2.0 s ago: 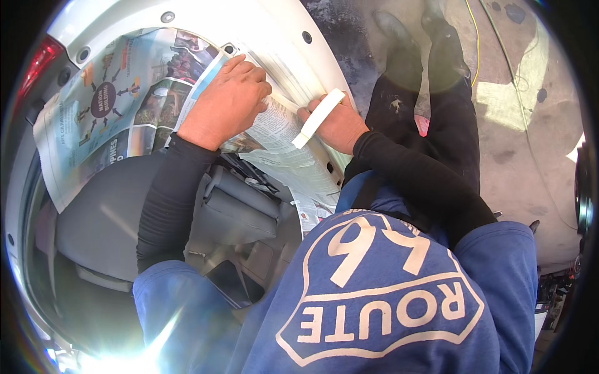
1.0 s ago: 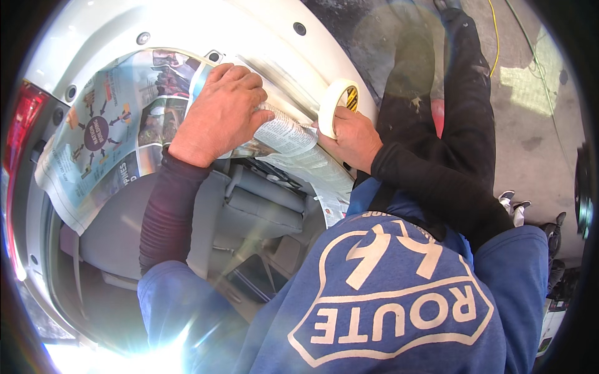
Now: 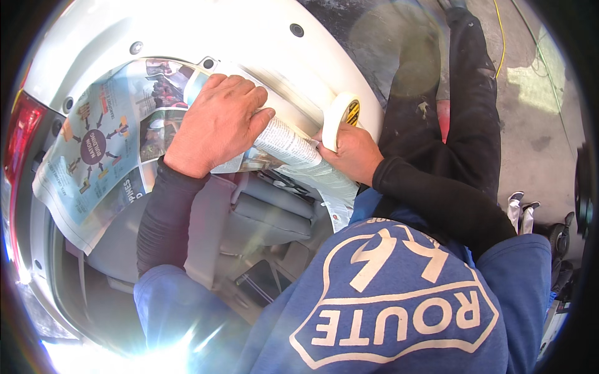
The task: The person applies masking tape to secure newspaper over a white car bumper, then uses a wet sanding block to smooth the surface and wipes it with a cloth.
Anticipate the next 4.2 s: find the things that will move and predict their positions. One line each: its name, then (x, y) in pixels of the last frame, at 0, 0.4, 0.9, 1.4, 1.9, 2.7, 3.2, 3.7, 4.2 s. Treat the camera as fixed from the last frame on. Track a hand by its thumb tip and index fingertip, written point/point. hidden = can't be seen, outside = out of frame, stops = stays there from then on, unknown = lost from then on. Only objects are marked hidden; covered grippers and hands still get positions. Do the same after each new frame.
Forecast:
masking tape roll: (341, 121) (337, 125) (362, 101) (306, 97) (290, 88) outside outside (185, 52) (224, 152)
newspaper sheet with blue advert: (161, 126) (169, 130) (148, 142) (143, 141) (144, 139) (136, 188) (187, 87) (194, 56) (171, 118)
left hand: (268, 111)/(258, 105) (291, 126)/(272, 122) (300, 135)/(281, 130) (220, 80)/(218, 78) (233, 88)/(225, 81) (206, 97)/(174, 78) (257, 133)/(247, 130) (239, 107)/(237, 108) (220, 153)/(224, 142)
right hand: (319, 149)/(318, 140) (316, 151)/(315, 140) (328, 132)/(322, 115) (266, 123)/(263, 99) (252, 117)/(246, 96) (326, 46)/(317, 21) (281, 29)/(258, 9) (232, 56)/(210, 59) (224, 164)/(238, 143)

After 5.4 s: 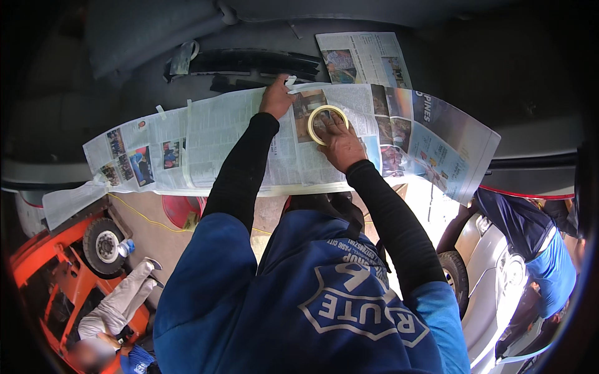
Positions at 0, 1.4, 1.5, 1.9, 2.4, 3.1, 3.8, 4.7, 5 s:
masking tape roll: (328, 125) (321, 111) (321, 112) (325, 115) (328, 120) (329, 120) (328, 119) (424, 227) (441, 231)
long black plastic trim piece: (245, 62) (245, 62) (245, 62) (245, 62) (249, 61) (247, 66) (252, 48) stops
left hand: (294, 98)/(287, 77) (288, 97)/(282, 80) (287, 98)/(281, 82) (271, 93)/(274, 84) (230, 51)/(227, 46) (270, 83)/(267, 73) (289, 88)/(285, 86) (414, 242)/(433, 217) (426, 249)/(445, 235)
right hand: (321, 147)/(316, 126) (313, 130)/(312, 115) (313, 129)/(312, 114) (318, 132)/(315, 117) (320, 138)/(318, 121) (321, 138)/(318, 122) (321, 135)/(317, 121) (408, 245)/(406, 233) (417, 246)/(418, 233)

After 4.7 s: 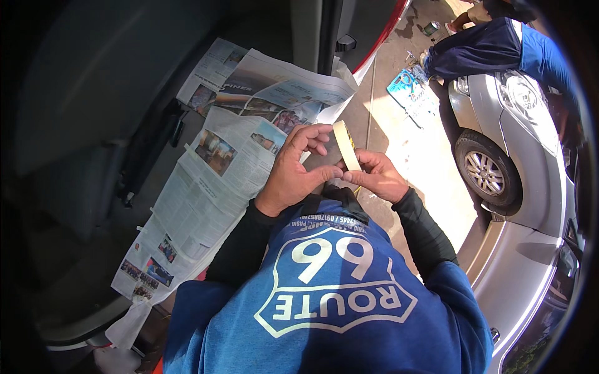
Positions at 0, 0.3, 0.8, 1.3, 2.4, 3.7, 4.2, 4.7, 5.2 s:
masking tape roll: (347, 148) (357, 137) (357, 140) (363, 136) (501, 113) (363, 128) (390, 165) (395, 175) (392, 153)
newspaper sheet with blue advert: (262, 112) (262, 112) (262, 112) (262, 112) (262, 112) (273, 105) (282, 115) (280, 115) (263, 115)
short masking tape strip: hidden hidden hidden hidden (343, 150) (281, 21) (294, 34) stops
left hand: (337, 171)/(330, 135) (357, 166)/(354, 138) (350, 159)/(343, 147) (347, 151)/(342, 135) (310, 135)/(308, 134) (284, 39)/(281, 30) (300, 51)/(305, 49) (301, 52)/(301, 53) (267, 24)/(265, 24)
right hand: (346, 177)/(337, 168) (349, 170)/(341, 159) (350, 169)/(347, 160) (348, 165)/(347, 155) (520, 120)/(496, 89) (341, 146)/(344, 132) (367, 177)/(373, 168) (374, 182)/(385, 169) (381, 170)/(383, 169)

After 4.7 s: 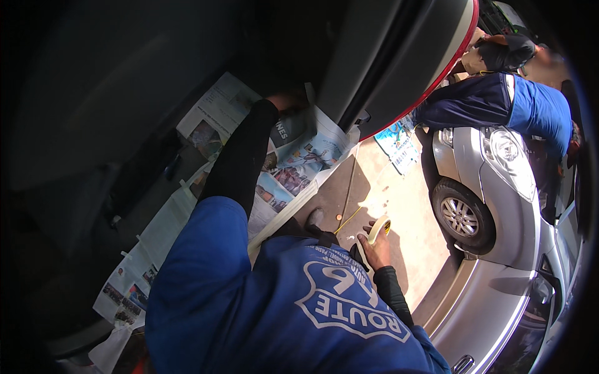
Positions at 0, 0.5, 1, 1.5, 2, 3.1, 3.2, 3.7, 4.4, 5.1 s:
masking tape roll: (379, 230) (378, 207) (377, 196) (277, 236) (259, 214) (275, 306) (275, 305) (273, 306) (277, 317) (246, 329)
newspaper sheet with blue advert: (281, 168) (269, 161) stops
left hand: (308, 103)/(307, 104) (281, 70)/(278, 68) (278, 343)/(284, 342) (337, 307)/(334, 307) (303, 324)/(303, 322) (282, 310)/(276, 309) (282, 311)/(274, 310) (277, 311)/(271, 309) (270, 317)/(270, 315) (255, 326)/(255, 323)
right hand: (360, 236)/(370, 224) (366, 223)/(367, 221) (375, 208)/(376, 206) (278, 251)/(280, 245) (243, 207)/(243, 210) (286, 313)/(287, 302) (286, 311)/(286, 301) (285, 312)/(285, 299) (285, 327)/(291, 319) (227, 336)/(233, 330)

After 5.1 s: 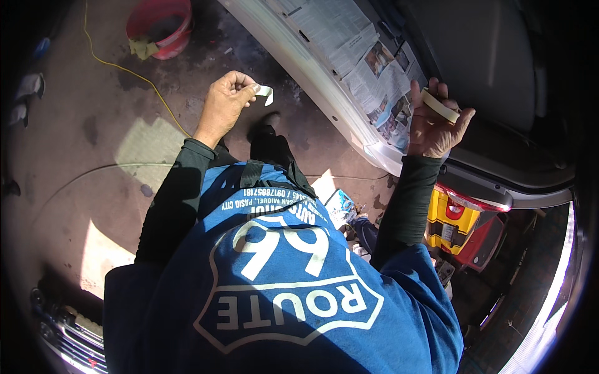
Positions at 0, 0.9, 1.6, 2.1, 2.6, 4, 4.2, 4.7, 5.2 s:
masking tape roll: (440, 107) (368, 73) (360, 67) (367, 55) (369, 52) (272, 145) (271, 139) (278, 109) (267, 126)
short masking tape strip: (265, 93) (344, 86) (340, 82) (344, 75) (345, 77) hidden hidden (349, 74) (349, 74)
left hand: (258, 85)/(257, 86) (342, 88)/(341, 89) (343, 84)/(346, 84) (344, 80)/(345, 81) (347, 82)/(347, 82) (274, 143)/(269, 142) (270, 141)/(267, 138) (271, 107)/(271, 104) (267, 119)/(268, 116)
right hand: (463, 99)/(438, 92) (358, 88)/(362, 85) (353, 83)/(356, 79) (357, 72)/(361, 66) (356, 69)/(364, 61) (266, 149)/(268, 151) (262, 146)/(264, 146) (266, 111)/(269, 110) (261, 126)/(261, 124)

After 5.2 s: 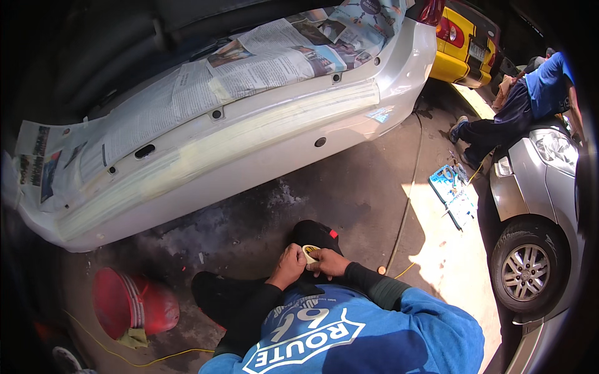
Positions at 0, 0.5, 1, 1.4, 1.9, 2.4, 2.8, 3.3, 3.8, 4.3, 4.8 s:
masking tape roll: (311, 256) (309, 241) (305, 234) (305, 231) (302, 232) (287, 219) (279, 228) (288, 229) (287, 231) (284, 235) (268, 225)
left hand: (301, 252)/(298, 250) (294, 241)/(293, 242) (283, 243)/(283, 244) (282, 228)/(276, 221) (232, 103)/(228, 96) (280, 232)/(277, 226) (186, 231)/(179, 225) (88, 187)/(80, 182) (104, 173)/(95, 162) (119, 161)/(113, 153) (129, 164)/(109, 149)
right hand: (306, 267)/(305, 264) (302, 255)/(303, 253) (298, 243)/(304, 244) (300, 240)/(305, 244) (301, 241)/(307, 244) (294, 233)/(294, 235) (285, 241)/(289, 244) (292, 241)/(296, 244) (290, 243)/(295, 246) (288, 247)/(292, 249) (274, 239)/(275, 240)

